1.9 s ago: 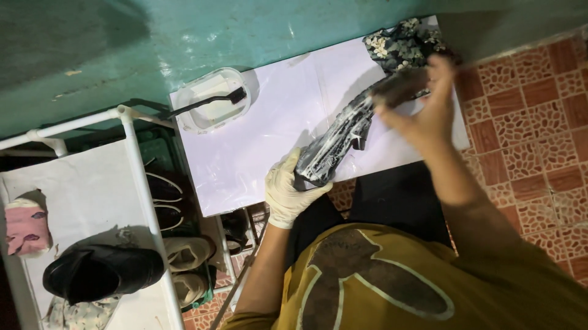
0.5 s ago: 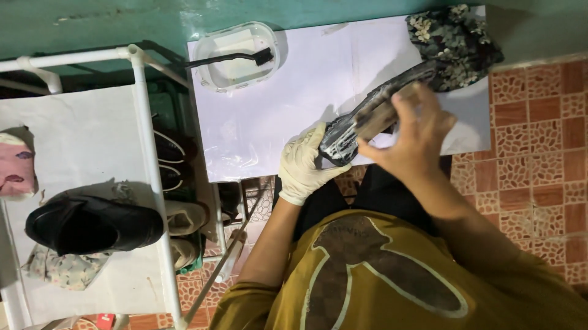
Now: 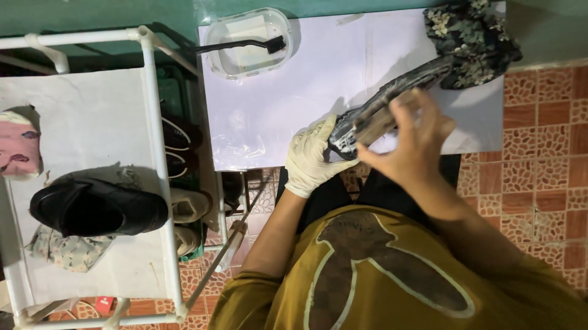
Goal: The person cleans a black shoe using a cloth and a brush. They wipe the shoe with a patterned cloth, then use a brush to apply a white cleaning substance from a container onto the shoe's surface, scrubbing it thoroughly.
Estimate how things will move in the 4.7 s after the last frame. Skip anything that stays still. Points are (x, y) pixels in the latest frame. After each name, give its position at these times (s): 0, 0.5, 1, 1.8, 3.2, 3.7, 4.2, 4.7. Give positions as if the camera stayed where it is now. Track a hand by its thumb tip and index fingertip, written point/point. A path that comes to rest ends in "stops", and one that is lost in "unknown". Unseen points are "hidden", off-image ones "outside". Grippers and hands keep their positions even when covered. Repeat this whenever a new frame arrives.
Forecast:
wooden scrub brush: (382, 117) (380, 117) (359, 132) (370, 116) (375, 113) (372, 111) (362, 119) (379, 97)
left hand: (363, 160)/(335, 113) (362, 159)/(335, 112) (357, 153)/(326, 109) (365, 162)/(334, 107) (359, 157)/(329, 111) (352, 147)/(334, 115) (364, 147)/(332, 107) (368, 160)/(333, 107)
right hand: (363, 136)/(396, 101) (355, 140)/(387, 104) (339, 148)/(360, 110) (345, 134)/(373, 85) (344, 134)/(367, 88) (346, 134)/(367, 89) (335, 138)/(357, 91) (350, 115)/(383, 64)

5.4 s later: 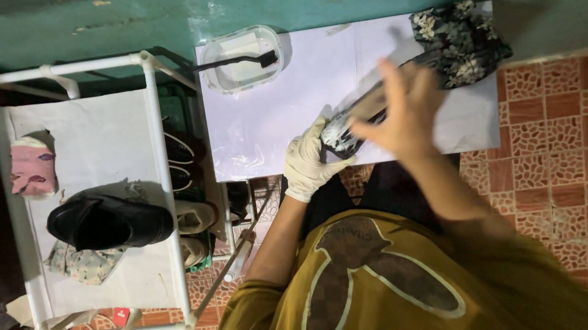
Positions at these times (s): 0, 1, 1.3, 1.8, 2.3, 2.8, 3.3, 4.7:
soapy black shoe: (375, 104) (378, 104) (376, 103) (380, 103) (379, 102) (378, 102) (380, 107) (398, 101)
wooden scrub brush: (378, 97) (357, 122) (357, 122) (362, 122) (365, 120) (364, 118) (359, 120) (366, 118)
left hand: (356, 159)/(322, 117) (352, 155)/(323, 116) (347, 152)/(324, 117) (339, 151)/(325, 116) (359, 160)/(327, 118) (362, 160)/(328, 115) (361, 168)/(333, 119) (355, 149)/(343, 130)
right hand: (348, 120)/(377, 69) (336, 144)/(359, 127) (333, 146)/(358, 126) (342, 140)/(364, 125) (342, 143)/(366, 124) (339, 144)/(366, 121) (343, 146)/(367, 103) (384, 213)/(386, 214)

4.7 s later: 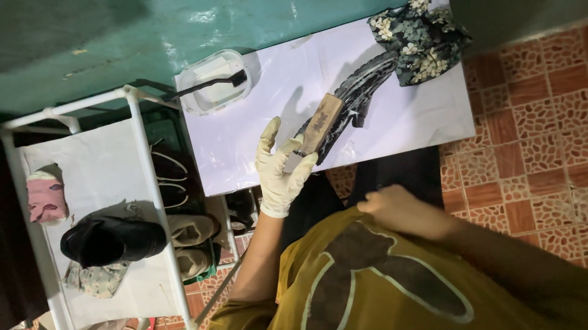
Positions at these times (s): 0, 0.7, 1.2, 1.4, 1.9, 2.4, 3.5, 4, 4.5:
soapy black shoe: (347, 105) (342, 106) (332, 105) (329, 101) (327, 111) (333, 110) stops
wooden scrub brush: (320, 125) (324, 126) (398, 78) (379, 77) (368, 66) (406, 59) (409, 62) (388, 78) (379, 87)
left hand: (314, 155)/(300, 138) (328, 168)/(289, 126) (326, 156)/(298, 120) (325, 153)/(293, 119) (312, 157)/(286, 126) (312, 157)/(286, 124) (318, 161)/(289, 125) (312, 158)/(285, 127) (312, 159)/(284, 127)
right hand: (366, 211)/(368, 213) (311, 155)/(315, 132) (369, 107)/(416, 62) (357, 107)/(403, 65) (352, 92)/(390, 52) (391, 68)/(436, 27) (383, 79)/(433, 32) (371, 103)/(414, 55) (365, 110)/(404, 62)

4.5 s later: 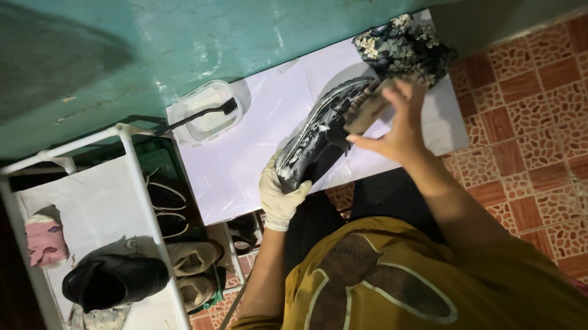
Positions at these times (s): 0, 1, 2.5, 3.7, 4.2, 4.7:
soapy black shoe: (324, 132) (326, 130) (330, 142) (334, 139) (326, 136) (324, 134)
wooden scrub brush: (370, 106) (397, 85) (342, 115) (404, 89) (373, 104) (388, 93)
left hand: (309, 182)/(279, 153) (310, 179)/(280, 149) (320, 188)/(286, 152) (324, 187)/(290, 151) (316, 182)/(286, 147) (313, 181)/(282, 149)
right hand: (358, 128)/(392, 82) (373, 104)/(420, 62) (326, 134)/(346, 107) (382, 104)/(408, 87) (363, 116)/(396, 78) (367, 118)/(404, 79)

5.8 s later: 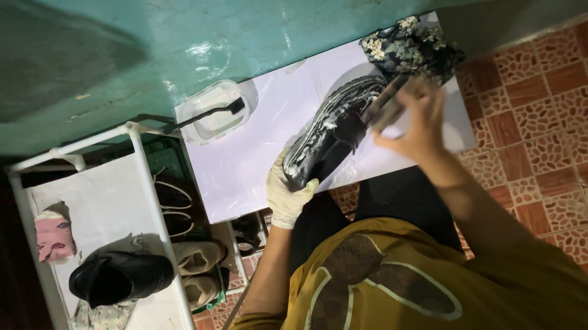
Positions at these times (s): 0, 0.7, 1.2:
soapy black shoe: (334, 130) (332, 136) (339, 143)
right hand: (376, 129)/(403, 93) (373, 120)/(413, 81) (366, 126)/(413, 71)

